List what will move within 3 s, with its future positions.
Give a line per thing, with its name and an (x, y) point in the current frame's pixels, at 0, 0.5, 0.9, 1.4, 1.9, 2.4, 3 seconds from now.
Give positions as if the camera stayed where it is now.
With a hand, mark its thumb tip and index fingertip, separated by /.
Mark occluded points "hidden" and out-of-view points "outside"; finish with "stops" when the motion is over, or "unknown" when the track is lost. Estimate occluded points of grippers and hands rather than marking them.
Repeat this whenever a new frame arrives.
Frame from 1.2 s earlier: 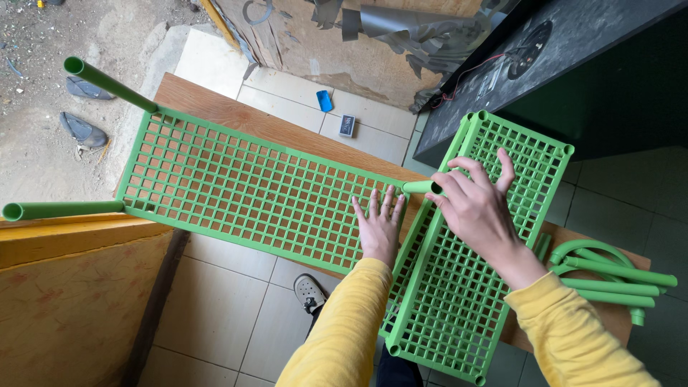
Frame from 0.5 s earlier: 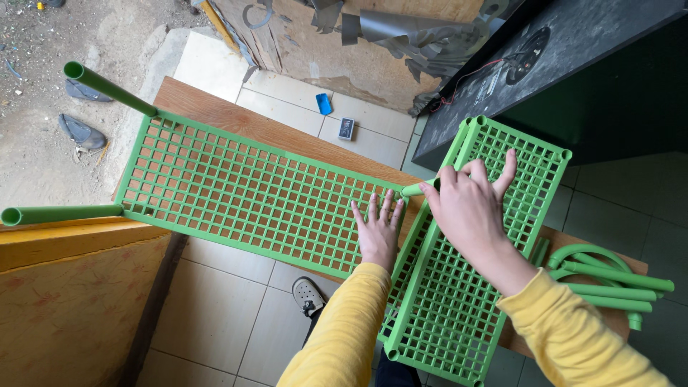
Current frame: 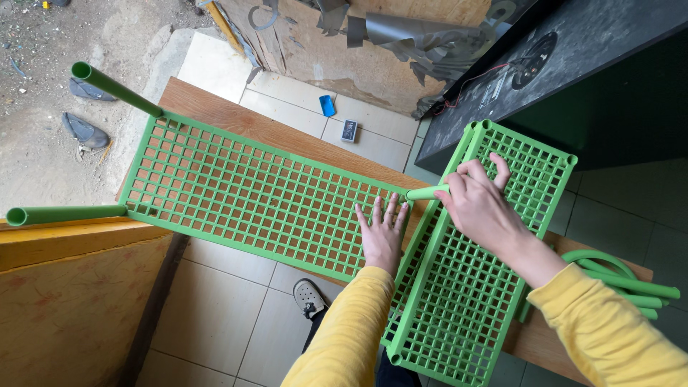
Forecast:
green plastic tube: (429, 193) (430, 191) (419, 200) (438, 186) (426, 199) (441, 201) (493, 259)
left hand: (399, 250)/(405, 202) (399, 249)/(405, 201) (399, 246)/(405, 200) (390, 237)/(404, 201) (395, 245)/(405, 201) (400, 254)/(405, 201) (433, 251)/(432, 218)
right hand: (438, 194)/(450, 188) (428, 188)/(444, 182) (415, 207)/(426, 201) (447, 186)/(456, 178) (434, 211)/(444, 201) (469, 207)/(450, 204) (511, 278)/(510, 264)

